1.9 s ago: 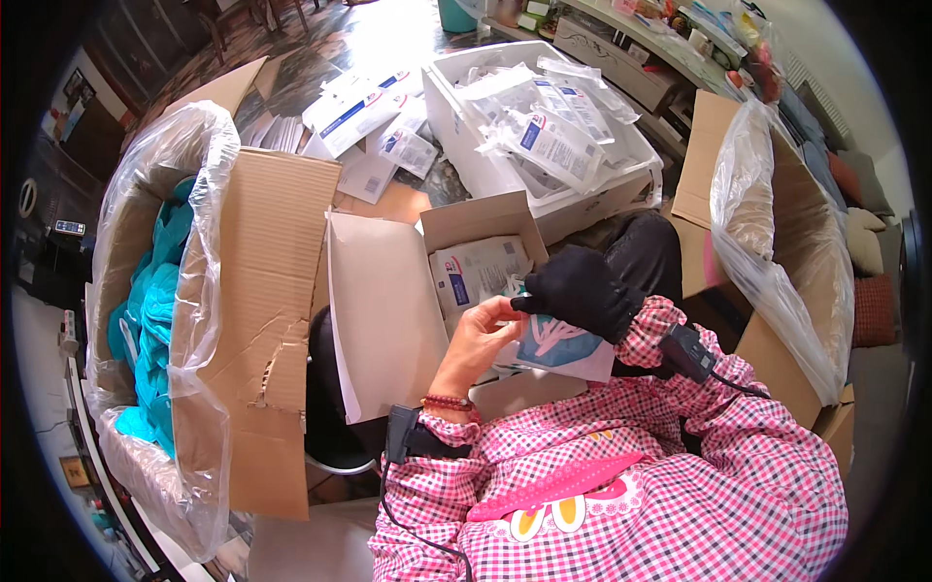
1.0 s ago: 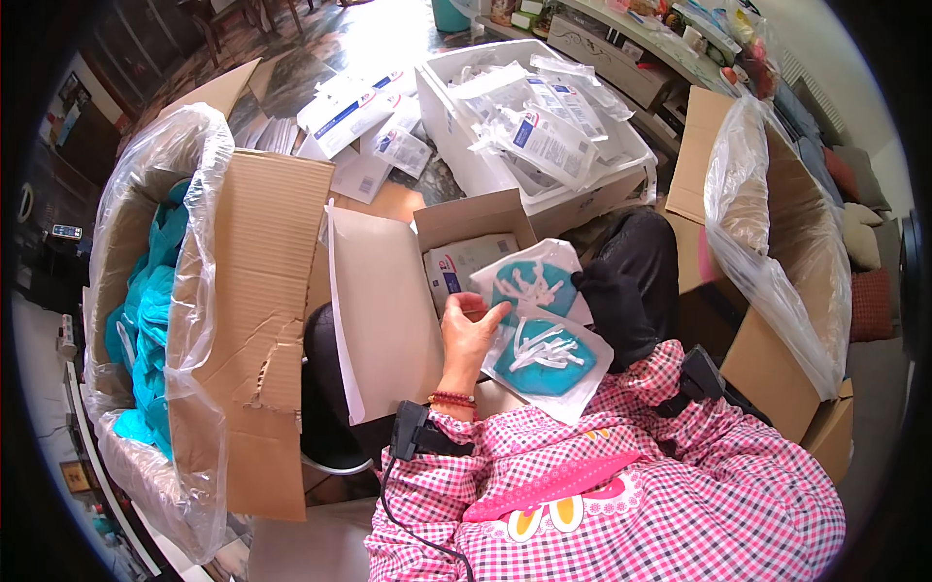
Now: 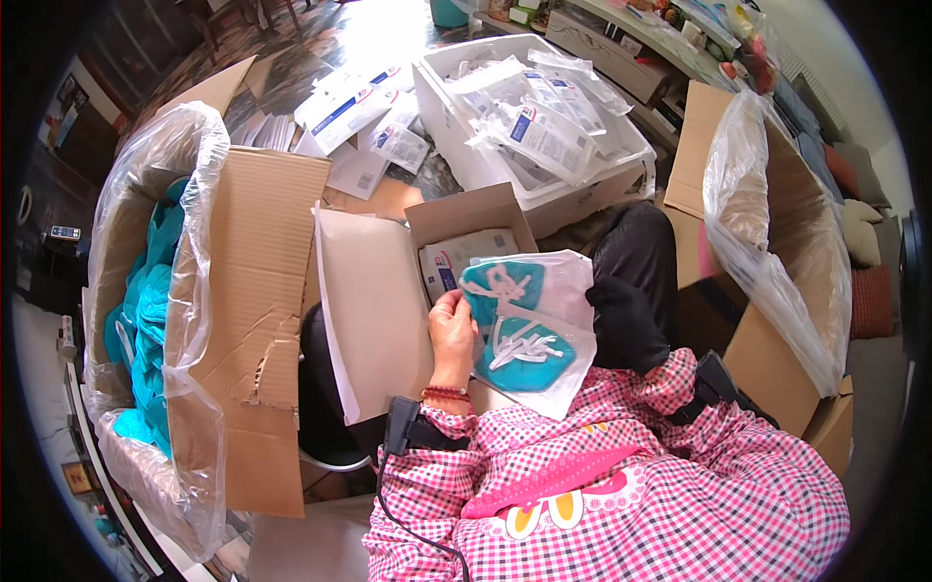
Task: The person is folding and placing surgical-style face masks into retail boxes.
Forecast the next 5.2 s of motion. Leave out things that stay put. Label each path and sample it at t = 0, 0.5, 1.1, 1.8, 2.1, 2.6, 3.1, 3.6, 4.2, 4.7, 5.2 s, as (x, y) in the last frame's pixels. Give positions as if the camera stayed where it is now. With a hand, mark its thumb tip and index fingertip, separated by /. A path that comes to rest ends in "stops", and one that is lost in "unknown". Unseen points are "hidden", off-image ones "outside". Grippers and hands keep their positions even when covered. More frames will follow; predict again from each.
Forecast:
teal folded face masks with white straps: (524, 356) (517, 370) (582, 305) (576, 345) (461, 262) (495, 284) (498, 287) (481, 269) (491, 262) (487, 257) (406, 261)
teal folded face mask: (502, 285) (498, 292) (490, 256) (503, 244) (503, 244) (503, 244) (528, 223) (553, 203) hidden hidden hidden
clear and white mask wrappers: (536, 327) (546, 335) (595, 275) (573, 284) (622, 234) (570, 91) (569, 101) stops
left hand: (470, 294)/(476, 291) (465, 311)/(478, 305) (456, 303)/(438, 288) (544, 330)/(554, 323) (449, 285)/(455, 287) (478, 301)/(473, 290) (455, 287)/(450, 282) (465, 293)/(468, 284) (480, 302)/(492, 294) (485, 281)/(486, 270) (392, 281)/(391, 263)
right hand: (593, 308)/(586, 297) (569, 362)/(571, 344) (632, 300)/(629, 273) (605, 305)/(601, 287) (642, 252)/(639, 233) (598, 120)/(604, 106) (520, 238)/(511, 219) (552, 260)/(533, 255) (520, 283)/(510, 270) (522, 269)/(515, 250) (514, 318)/(504, 310)

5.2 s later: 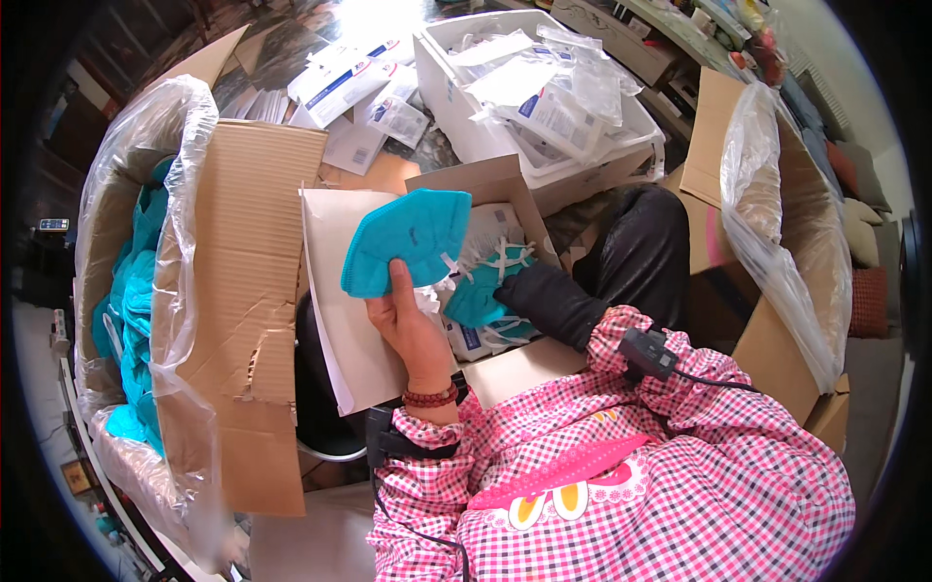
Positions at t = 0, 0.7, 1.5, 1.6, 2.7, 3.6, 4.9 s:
teal folded face masks with white straps: (408, 242) (441, 249) (445, 279) (447, 278) (510, 270) (540, 267) (614, 263)
left hand: (393, 264)/(390, 244) (421, 263)/(420, 240) (397, 276)/(413, 239) (405, 272)/(419, 235) (491, 278)/(488, 256) (529, 303)/(527, 267) (589, 326)/(580, 224)
right hand: (518, 301)/(507, 292) (532, 262)/(524, 244) (542, 236)/(539, 199) (544, 235)/(541, 200) (577, 220)/(578, 177) (549, 281)/(546, 249) (628, 271)/(620, 252)

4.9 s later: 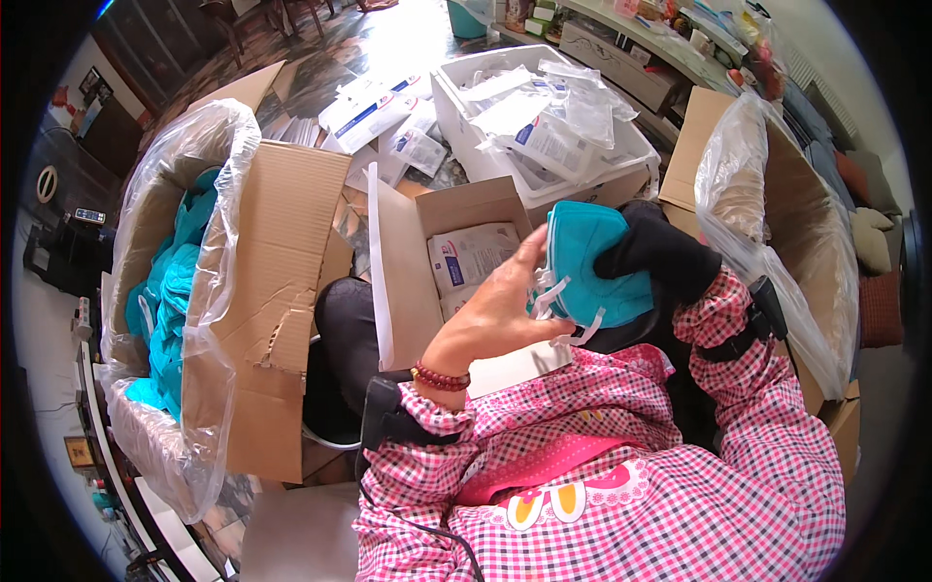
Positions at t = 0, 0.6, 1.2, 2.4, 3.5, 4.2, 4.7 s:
teal folded face masks with white straps: (594, 265) (623, 247) (641, 236) (584, 414) (643, 357) (610, 387) (656, 442)
left hand: (564, 313)/(551, 225) (518, 302)/(518, 298) (506, 306)/(503, 306) (547, 315)/(522, 332) (579, 392)/(577, 385) (562, 412)/(574, 386) (560, 493)/(544, 488)
right hand: (606, 271)/(601, 256) (621, 242)/(616, 240) (644, 219)/(628, 221) (574, 437)/(530, 395) (654, 315)/(600, 315) (619, 365)/(571, 349) (614, 453)/(609, 443)

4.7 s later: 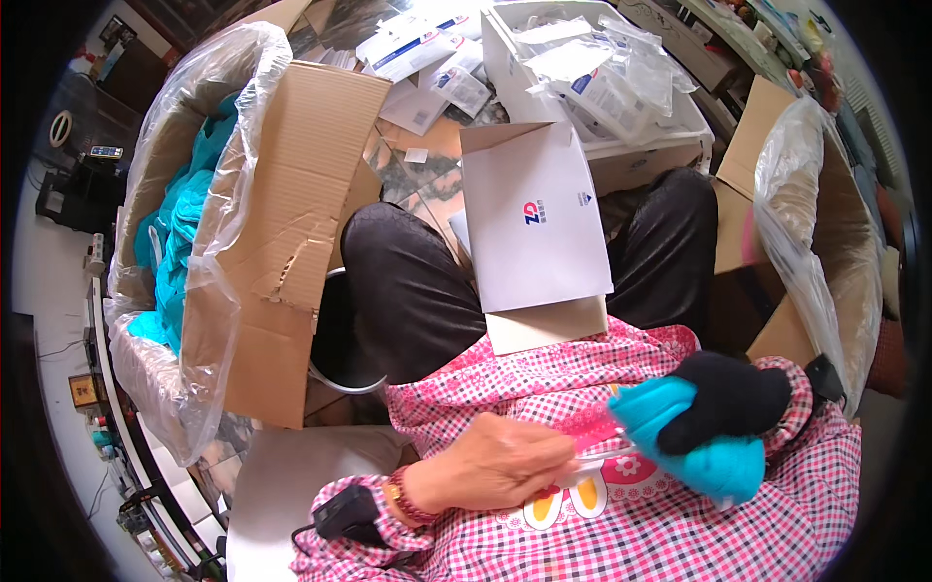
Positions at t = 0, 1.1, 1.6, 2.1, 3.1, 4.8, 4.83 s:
teal folded face masks with white straps: (684, 439) (641, 307) (622, 338) (639, 334) (655, 313) (634, 303) (636, 301)
left hand: (576, 477)/(560, 469) (352, 350)/(331, 338) (587, 329)/(585, 299) (584, 323)/(587, 310) (588, 348)/(590, 338) (583, 334)/(607, 293) (594, 339)/(615, 295)
right hand: (644, 445)/(636, 430) (681, 271)/(625, 243) (615, 373)/(599, 302) (643, 342)/(615, 276) (661, 273)/(629, 268) (638, 293)/(618, 270) (637, 281)/(617, 265)

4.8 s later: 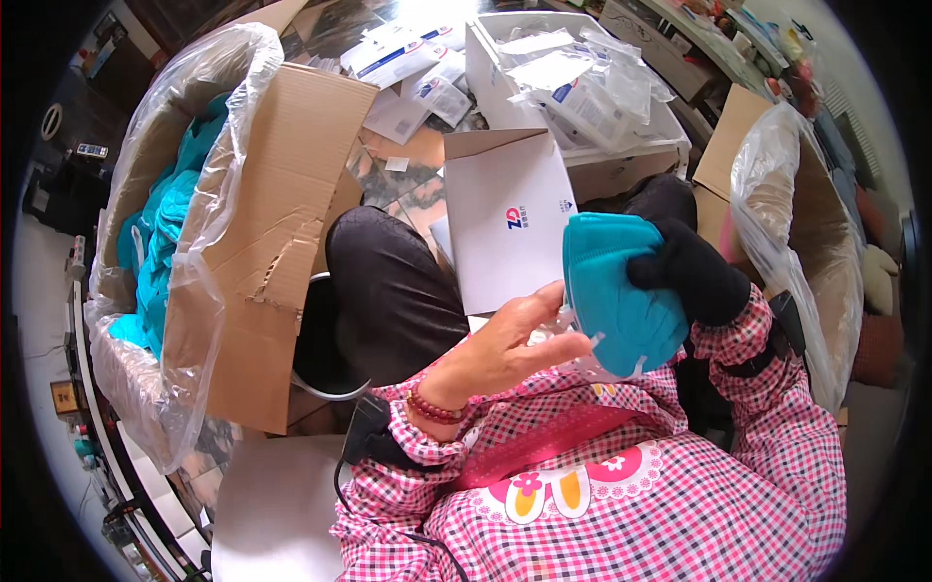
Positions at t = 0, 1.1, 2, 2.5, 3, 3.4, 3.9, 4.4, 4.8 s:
teal folded face masks with white straps: (620, 294) (678, 216) (603, 199) (670, 174) (635, 196) (575, 366) (624, 335) (641, 458) (600, 354)
left hand: (581, 329)/(600, 289) (500, 293)/(515, 316) (499, 223)/(563, 218) (535, 329)/(536, 348) (539, 345)/(552, 368) (555, 338)/(541, 337) (585, 385)/(596, 390) (565, 480)/(565, 467) (559, 411)/(574, 388)
right hand: (621, 274)/(601, 260) (693, 179)/(665, 184) (611, 182)/(602, 164) (684, 130)/(654, 131) (661, 161)/(621, 164) (595, 383)/(578, 360) (641, 305)/(596, 296) (639, 470)/(605, 458) (609, 307)/(572, 331)

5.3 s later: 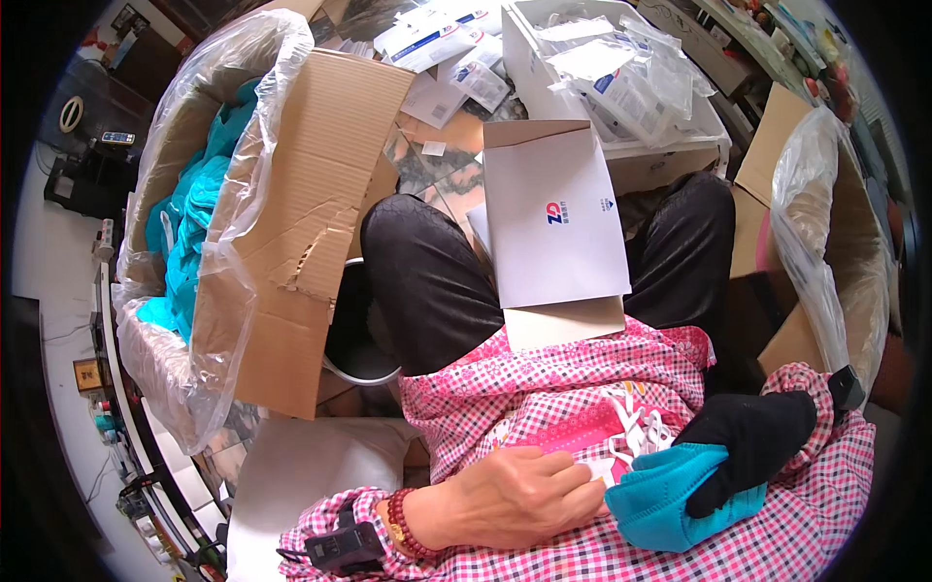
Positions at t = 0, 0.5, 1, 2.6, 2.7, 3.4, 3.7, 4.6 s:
teal folded face masks with white straps: (676, 498) (641, 410) (630, 453) (669, 335) (666, 334) (595, 244) (599, 239) (560, 359)
left hand: (586, 511)/(571, 496) (591, 467)/(595, 449) (580, 475)/(577, 462) (335, 362)/(361, 338) (333, 359)/(360, 335) (342, 322)/(343, 312) (410, 308)/(442, 312) (545, 336)/(547, 322)
right hand: (654, 508)/(626, 497) (661, 404)/(631, 442) (628, 457)/(617, 453) (696, 301)/(663, 301) (693, 303)/(662, 302) (606, 218)/(590, 211) (625, 212)/(594, 210) (589, 318)/(559, 303)

